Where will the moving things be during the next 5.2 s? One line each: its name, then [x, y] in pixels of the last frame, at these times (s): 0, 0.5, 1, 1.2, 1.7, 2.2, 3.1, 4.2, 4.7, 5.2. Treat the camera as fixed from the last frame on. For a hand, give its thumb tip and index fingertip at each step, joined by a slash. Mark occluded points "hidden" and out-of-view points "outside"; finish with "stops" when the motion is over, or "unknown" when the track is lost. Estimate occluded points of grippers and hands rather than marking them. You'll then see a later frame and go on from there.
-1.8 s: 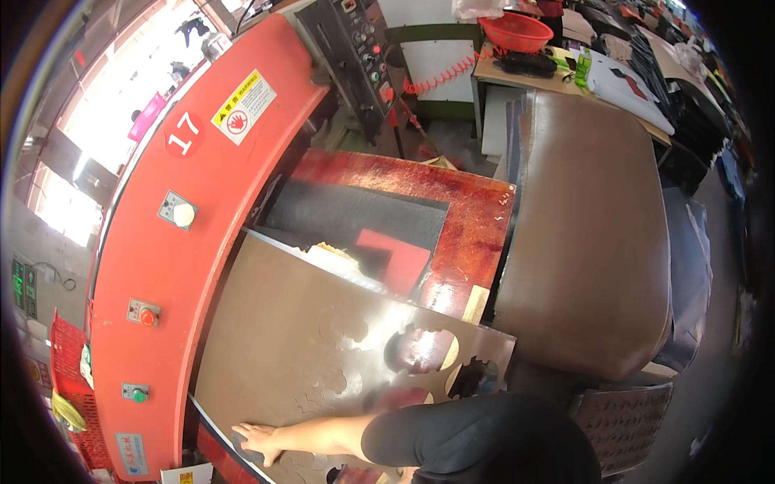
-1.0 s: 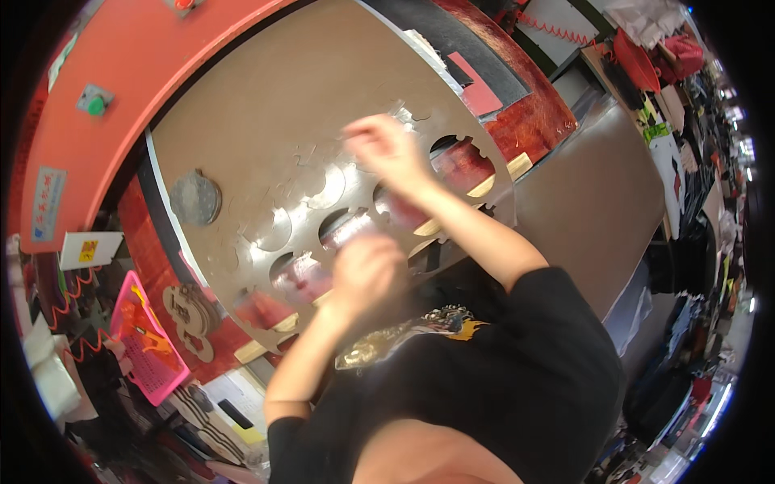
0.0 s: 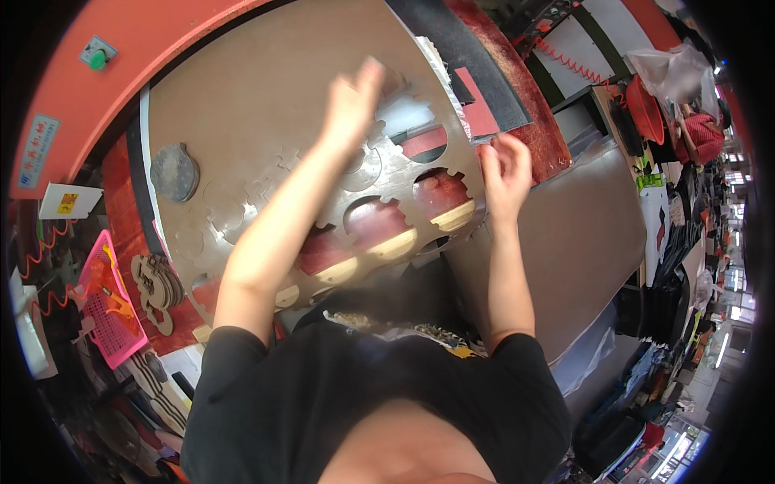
stack of brown leather cut-outs: [381, 91] [355, 165] [229, 126] [291, 178] [231, 135] [248, 212] [205, 235] [245, 163] [241, 170] [241, 163]
left hand: [375, 79]/[377, 80] [381, 184]/[376, 136] [230, 120]/[226, 88] [303, 199]/[305, 156] [228, 147]/[226, 126] [269, 238]/[255, 193] [219, 255]/[199, 224] [238, 176]/[217, 143] [244, 172]/[225, 153] [237, 164]/[231, 152]
right hand: [472, 150]/[478, 139] [415, 190]/[402, 195] [359, 263]/[345, 242] [324, 231]/[309, 217] [319, 268]/[306, 242] [277, 194]/[277, 205] [241, 249]/[228, 254] [259, 173]/[251, 143] [249, 185]/[246, 164] [246, 180]/[245, 164]

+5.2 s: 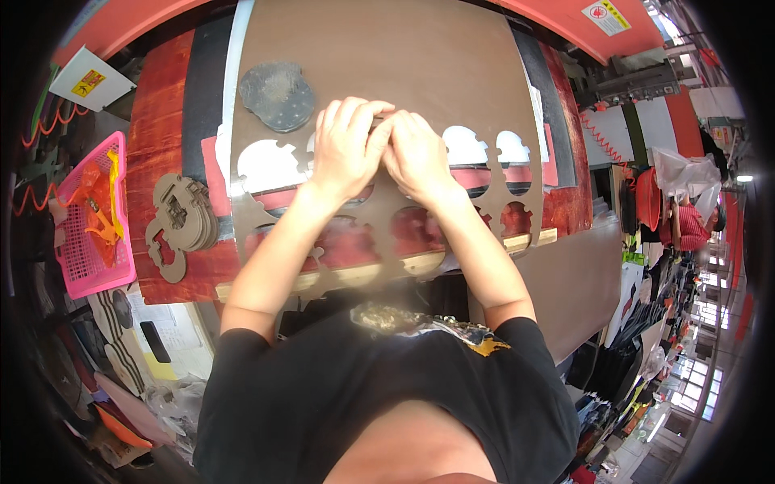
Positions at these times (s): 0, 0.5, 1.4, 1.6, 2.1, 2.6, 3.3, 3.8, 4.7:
stack of brown leather cut-outs: [383, 123] [448, 153] [515, 170] [515, 154] [537, 170] [496, 156] [518, 167] [497, 142] [364, 196]
small brown leather scraps: hidden hidden hidden [541, 144] [579, 176] [621, 176] hidden hidden hidden
left hand: [388, 124]/[386, 109] [483, 167]/[462, 136] [559, 185]/[545, 164] [547, 155]/[530, 148] [554, 170]/[546, 165] [514, 133]/[513, 134] [540, 184]/[540, 169] [528, 142]/[528, 146] [378, 218]/[377, 209]
right hand: [375, 142]/[385, 126] [501, 141]/[491, 136] [539, 141]/[524, 145] [569, 151]/[561, 146] [576, 177]/[573, 178] [627, 178]/[623, 173] [560, 190]/[565, 187] [591, 158]/[592, 159] [379, 205]/[338, 174]

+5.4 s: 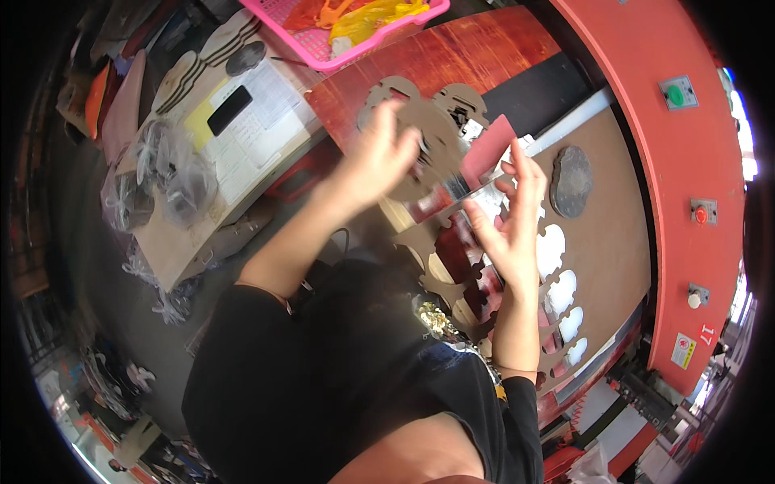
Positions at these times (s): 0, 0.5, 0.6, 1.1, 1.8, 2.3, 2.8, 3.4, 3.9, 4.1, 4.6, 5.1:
dark metal cutting die: [572, 181] [572, 181] [572, 181] [572, 181] [566, 179] [562, 188] [580, 166] [639, 141] [639, 141] [639, 141] [593, 152] [606, 217]
large brown leather sheet with cut-out holes: [569, 254] [569, 254] [569, 254] [569, 254] [562, 254] [582, 244] [582, 244] [618, 204] [626, 194] [629, 195] [601, 228] [601, 228]
stack of brown leather cut-outs: [418, 143] [381, 108] [378, 107] [372, 104] [363, 101] stops
red sliding cutting board: [545, 230] [545, 230] [545, 230] [545, 230] [545, 230] [545, 230] [545, 230] [569, 197] [587, 183] [590, 188] [581, 214] [581, 214]
left hand: [414, 135]/[403, 111] [382, 103]/[369, 77] [374, 104]/[366, 74] [469, 114]/[485, 103] [514, 204]/[532, 183] [515, 196]/[535, 179] [534, 178]/[552, 164] [662, 103]/[681, 74] [569, 191]/[572, 175] [563, 198]/[568, 183] [560, 198]/[588, 129] [537, 212]/[562, 156]
right hand: [468, 209]/[511, 147] [524, 226]/[543, 199] [538, 227]/[554, 204] [581, 223]/[596, 214] [535, 190]/[574, 174] [524, 206]/[569, 179] [546, 181]/[588, 156] [562, 249]/[568, 250] [576, 227]/[578, 234] [572, 234]/[572, 241] [555, 161]/[589, 140] [565, 227]/[594, 203]

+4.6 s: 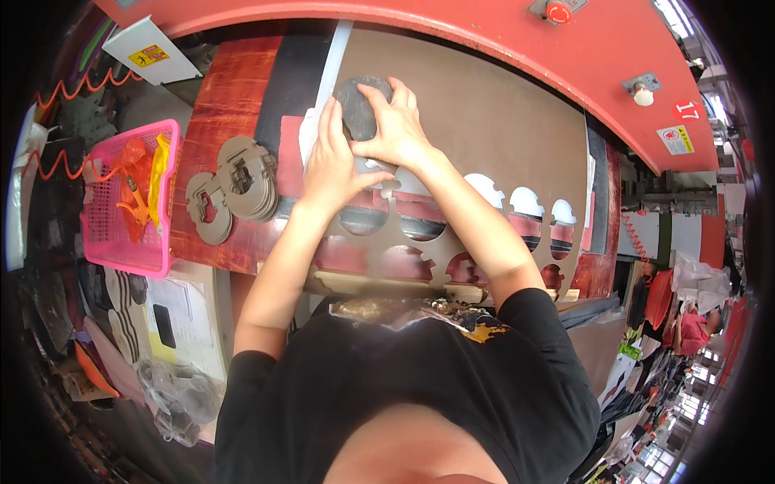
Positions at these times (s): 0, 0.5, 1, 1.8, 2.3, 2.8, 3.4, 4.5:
dark metal cutting die: [364, 106] [429, 164] [465, 74] [465, 74] [465, 74] [479, 148] [484, 121] [492, 68]
large brown leather sheet with cut-out holes: [454, 157] [454, 157] [454, 157] [465, 85] [465, 120] [462, 174] [462, 174] [480, 92]
red sliding cutting board: [418, 169] [418, 169] [442, 151] [447, 104] [440, 140] [431, 208] [431, 208] [476, 117]
left hand: [388, 174]/[334, 98] [379, 212]/[340, 151] [407, 207]/[404, 186] [442, 151]/[424, 145] [433, 206]/[415, 205] [425, 213]/[419, 161] [428, 164]/[427, 121] [439, 160]/[436, 158]
right hand: [355, 146]/[366, 87] [421, 191]/[429, 136] [547, 100]/[544, 98] [492, 150]/[499, 159] [490, 156]/[506, 147] [475, 163]/[472, 113] [472, 153]/[485, 102] [494, 179]/[499, 185]

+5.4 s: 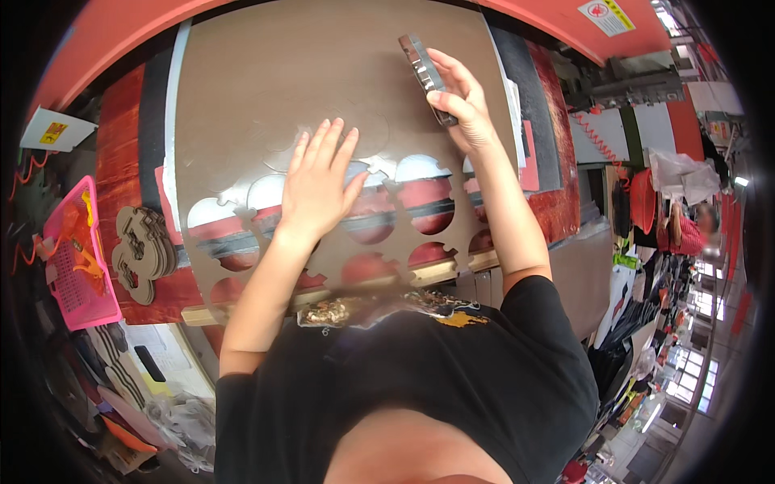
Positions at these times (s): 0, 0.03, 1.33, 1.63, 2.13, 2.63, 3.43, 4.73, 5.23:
dark metal cutting die: [427, 80] [433, 82] hidden [400, 2] [402, 76] [479, 104] [473, 1] [489, 98] [293, 127]
large brown leather sheet with cut-out holes: [339, 145] [339, 145] [345, 36] [349, 39] [349, 113] [349, 113] [341, 43] [353, 137] [334, 172]
red sliding cutting board: [339, 163] [339, 163] [355, 58] [357, 64] [365, 129] [365, 129] [338, 83] [345, 151] [345, 151]
left hand: [361, 173]/[353, 131] [361, 172]/[353, 130] [337, 99]/[327, 106] [339, 116]/[329, 125] [411, 120]/[394, 67] [417, 162]/[417, 119] [364, 117]/[354, 110] [411, 230]/[404, 215] [455, 303]/[444, 296]
right hand: [424, 100]/[420, 59] [425, 105]/[425, 61] [405, 98]/[411, 96] [410, 118]/[417, 117] [399, 109]/[403, 55] [476, 131]/[476, 90] outside [488, 116]/[486, 73] [294, 156]/[290, 96]

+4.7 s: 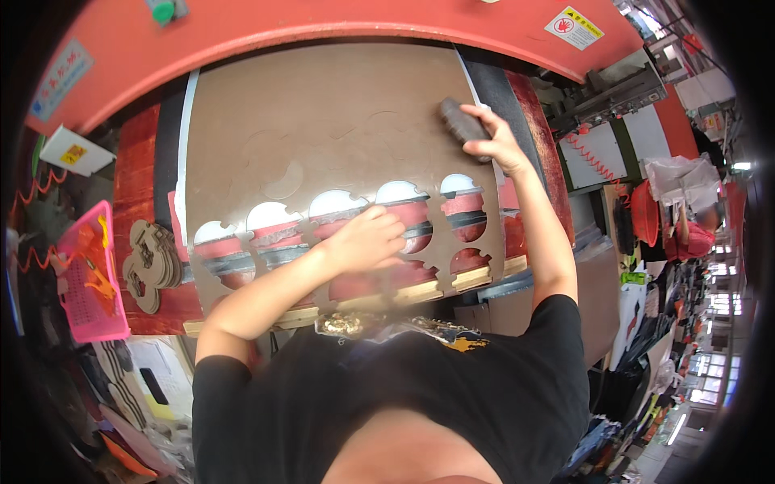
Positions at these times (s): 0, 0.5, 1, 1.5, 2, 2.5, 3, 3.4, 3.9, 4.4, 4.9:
dark metal cutting die: [465, 128] [285, 164] [224, 188] stops
large brown leather sheet with cut-out holes: [345, 175] [327, 209] [339, 206] [353, 194] [343, 174] stops
stack of brown leather cut-outs: hidden hidden hidden [485, 234] [464, 193] [409, 239] [357, 163] [352, 241] [356, 248] [270, 248] [240, 268]
left hand: [399, 259]/[392, 245] [446, 328]/[435, 321] [422, 333]/[415, 320] [479, 256]/[490, 226] [467, 190]/[458, 181] [420, 263]/[431, 223] [356, 151]/[340, 131] [338, 242]/[369, 223] [363, 267]/[374, 230] [266, 258]/[276, 227] [247, 248]/[250, 218]
right hand: [466, 146]/[463, 105] [286, 189]/[284, 137] [299, 188]/[296, 160] [496, 244]/[483, 241] [511, 253]/[515, 241] [432, 259]/[420, 256] [444, 314]/[441, 294] [392, 307]/[386, 291] [399, 286]/[385, 280] [337, 289]/[332, 284] [343, 294]/[324, 269]

